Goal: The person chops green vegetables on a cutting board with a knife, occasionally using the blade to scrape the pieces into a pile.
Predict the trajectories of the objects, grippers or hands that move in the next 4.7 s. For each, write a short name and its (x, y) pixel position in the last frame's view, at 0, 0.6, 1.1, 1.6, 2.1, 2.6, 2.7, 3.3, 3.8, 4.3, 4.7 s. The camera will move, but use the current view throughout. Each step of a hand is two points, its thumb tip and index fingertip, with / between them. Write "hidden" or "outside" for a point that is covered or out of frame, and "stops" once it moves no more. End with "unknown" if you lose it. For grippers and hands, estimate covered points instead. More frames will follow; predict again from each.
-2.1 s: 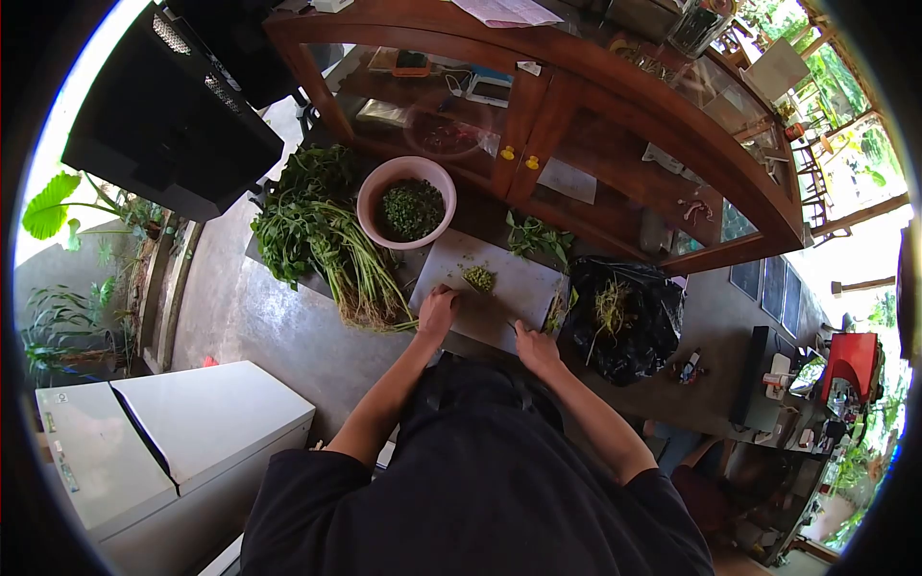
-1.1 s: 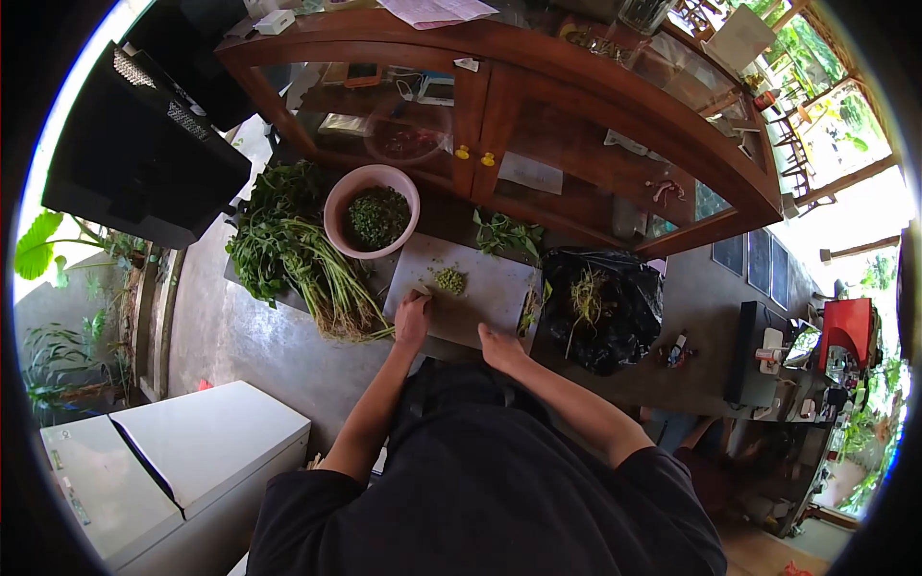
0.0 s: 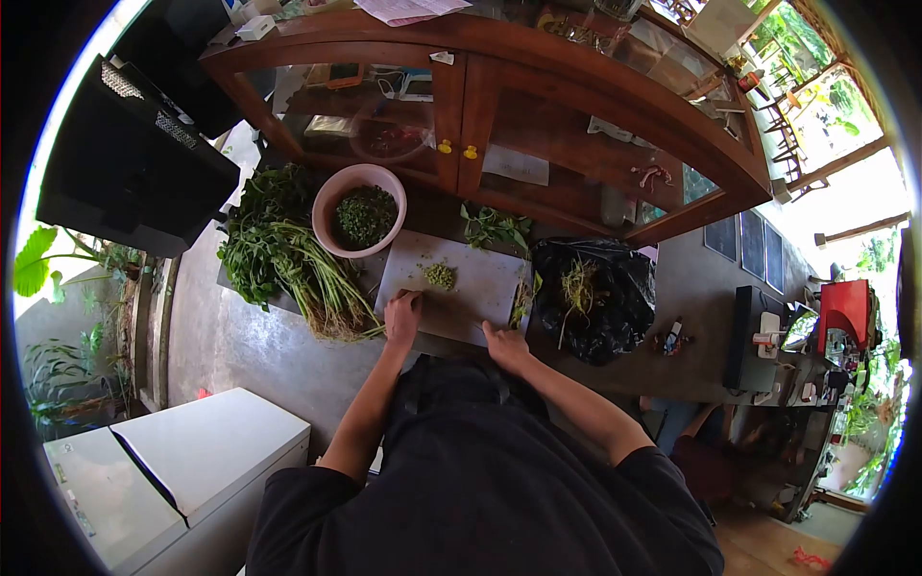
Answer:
kitchen knife: (461, 314) (459, 305) (457, 315) (448, 312) (452, 312) (455, 312) (457, 310) (454, 313) (452, 314) (452, 312) (443, 308)
right hand: (492, 336)/(486, 318) (488, 328)/(488, 313) (486, 339)/(491, 327) (475, 332)/(475, 319) (478, 336)/(476, 318) (480, 333)/(483, 319) (481, 329)/(485, 317) (480, 336)/(488, 325) (481, 338)/(487, 330) (482, 336)/(478, 319) (474, 333)/(470, 316)

